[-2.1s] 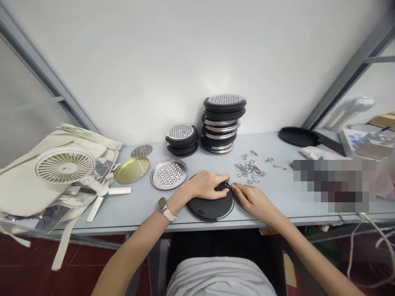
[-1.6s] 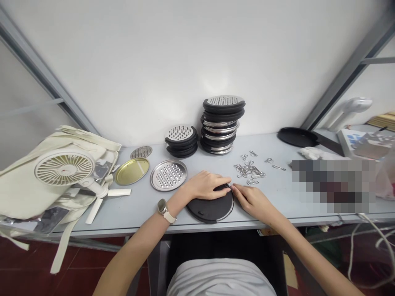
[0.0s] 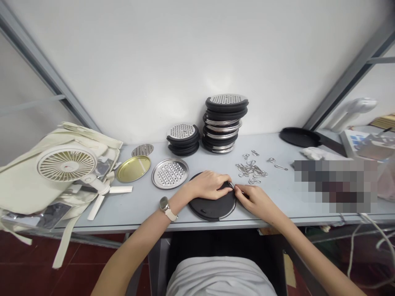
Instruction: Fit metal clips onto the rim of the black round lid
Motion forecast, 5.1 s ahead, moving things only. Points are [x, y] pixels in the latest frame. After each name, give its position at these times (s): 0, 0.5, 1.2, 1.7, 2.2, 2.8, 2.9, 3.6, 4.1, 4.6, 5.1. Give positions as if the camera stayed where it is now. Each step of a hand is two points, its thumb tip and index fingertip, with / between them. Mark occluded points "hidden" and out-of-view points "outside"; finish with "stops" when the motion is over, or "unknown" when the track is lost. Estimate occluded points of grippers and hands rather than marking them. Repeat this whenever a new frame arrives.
left hand: [230, 190]/[231, 183] [230, 191]/[230, 184] [229, 187]/[229, 183] [226, 189]/[223, 185] [227, 190]/[222, 185] [228, 190]/[226, 182] [228, 190]/[227, 181] [231, 190]/[230, 184] stops
right hand: [234, 188]/[240, 201] [235, 187]/[242, 200] [238, 183]/[248, 195] [237, 185]/[240, 194] [234, 188]/[239, 200] stops

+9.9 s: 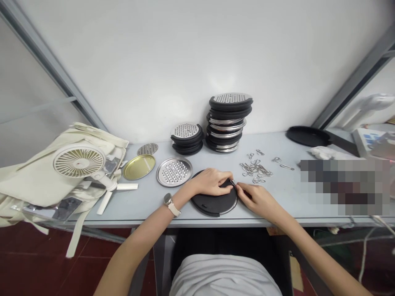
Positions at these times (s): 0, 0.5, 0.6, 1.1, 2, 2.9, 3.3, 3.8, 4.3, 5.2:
right hand: [236, 188]/[241, 198] [237, 188]/[243, 200] [237, 188]/[244, 200] [240, 185]/[252, 196] [237, 189]/[243, 199] [237, 189]/[242, 200] [237, 188]/[242, 199] [238, 188]/[245, 198] stops

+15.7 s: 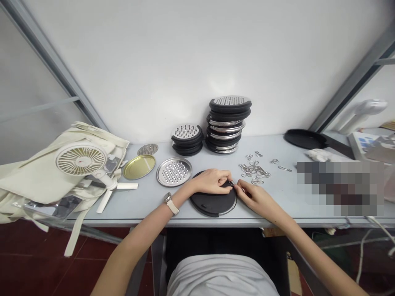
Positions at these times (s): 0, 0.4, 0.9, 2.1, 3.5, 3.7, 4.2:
left hand: [229, 190]/[229, 185] [231, 190]/[228, 186] [229, 190]/[234, 186] [232, 190]/[239, 176] [232, 191]/[238, 179] stops

